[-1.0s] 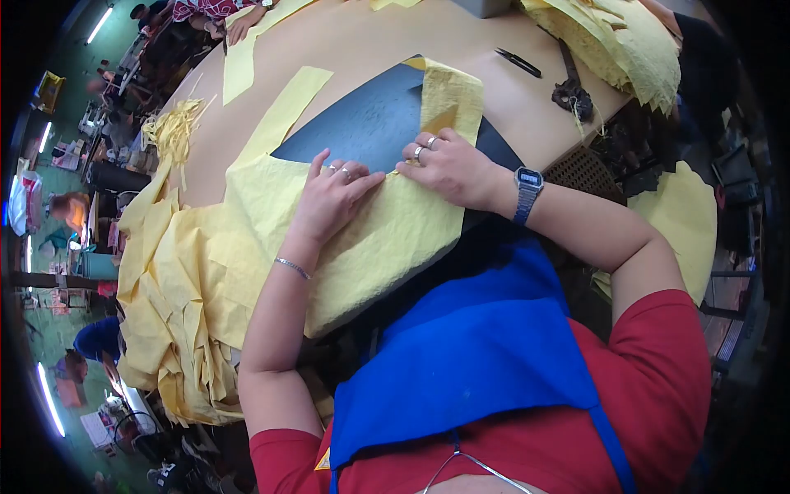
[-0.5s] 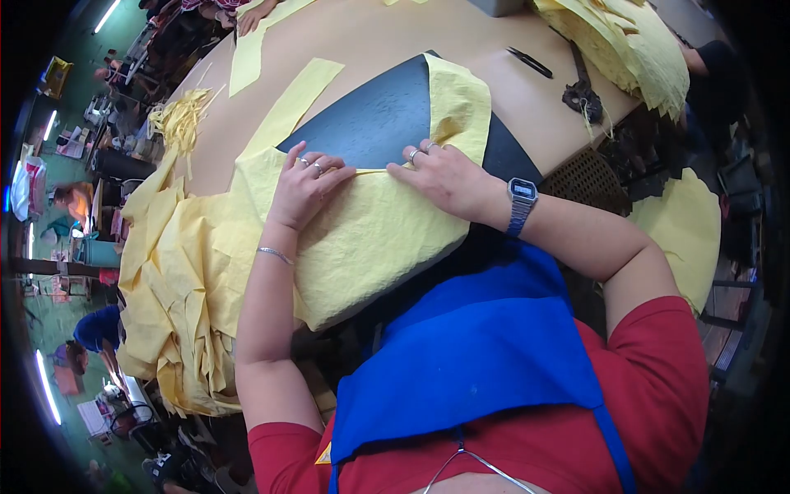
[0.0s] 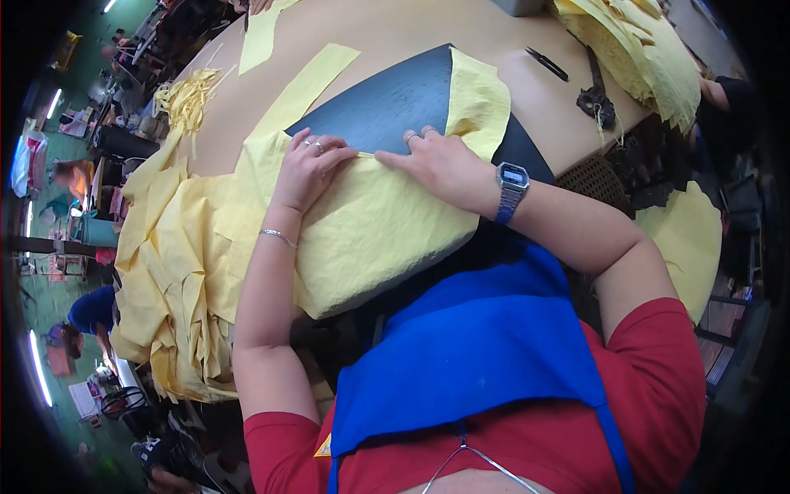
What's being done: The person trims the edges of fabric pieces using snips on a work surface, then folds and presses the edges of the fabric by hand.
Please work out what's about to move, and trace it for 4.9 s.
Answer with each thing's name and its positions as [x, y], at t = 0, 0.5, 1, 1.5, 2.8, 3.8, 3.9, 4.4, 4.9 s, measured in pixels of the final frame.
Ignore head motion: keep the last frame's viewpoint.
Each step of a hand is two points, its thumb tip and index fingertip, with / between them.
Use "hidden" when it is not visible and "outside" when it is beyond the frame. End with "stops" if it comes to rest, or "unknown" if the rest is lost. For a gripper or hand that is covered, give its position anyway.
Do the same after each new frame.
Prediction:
yellow fabric piece with straps: [377, 225] [376, 218] [420, 187] [430, 186] [430, 215] [432, 164] [429, 163] [425, 157] [360, 243]
left hand: [348, 158]/[353, 153] [328, 149]/[327, 136] [395, 234]/[378, 175] [377, 163]/[369, 143] [350, 204]/[351, 195] [304, 226]/[307, 223] [301, 226]/[304, 222] [297, 224]/[301, 216] [286, 291]/[282, 288]
right hand: [419, 166]/[382, 150] [452, 173]/[445, 162] [453, 66]/[443, 51] [413, 135]/[397, 116] [391, 212]/[373, 156] [367, 250]/[337, 206] [365, 254]/[332, 207] [365, 255]/[336, 204] [344, 254]/[323, 204]

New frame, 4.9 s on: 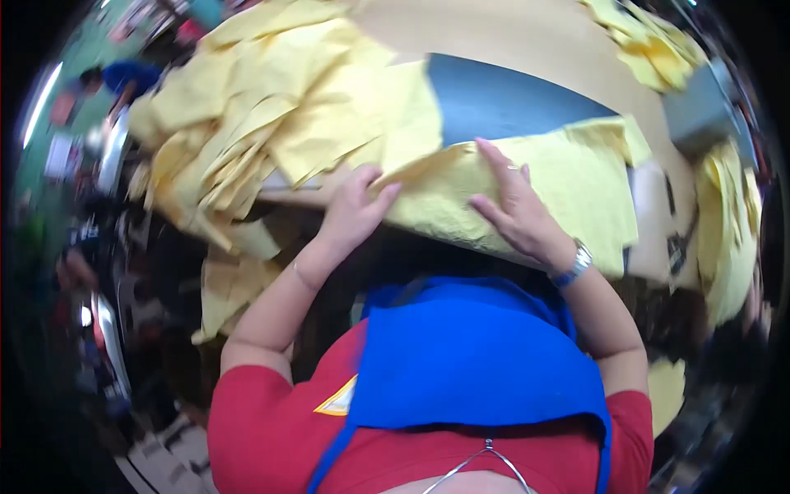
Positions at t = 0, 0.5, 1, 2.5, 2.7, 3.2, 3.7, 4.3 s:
yellow fabric piece with straps: [494, 198] [152, 250] [153, 274] hidden hidden hidden hidden hidden
left hand: [388, 182]/[376, 177] [65, 310]/[69, 278] [141, 263]/[147, 251] unknown
right hand: [477, 194]/[488, 142] [533, 136]/[534, 115] [526, 145]/[530, 120] unknown

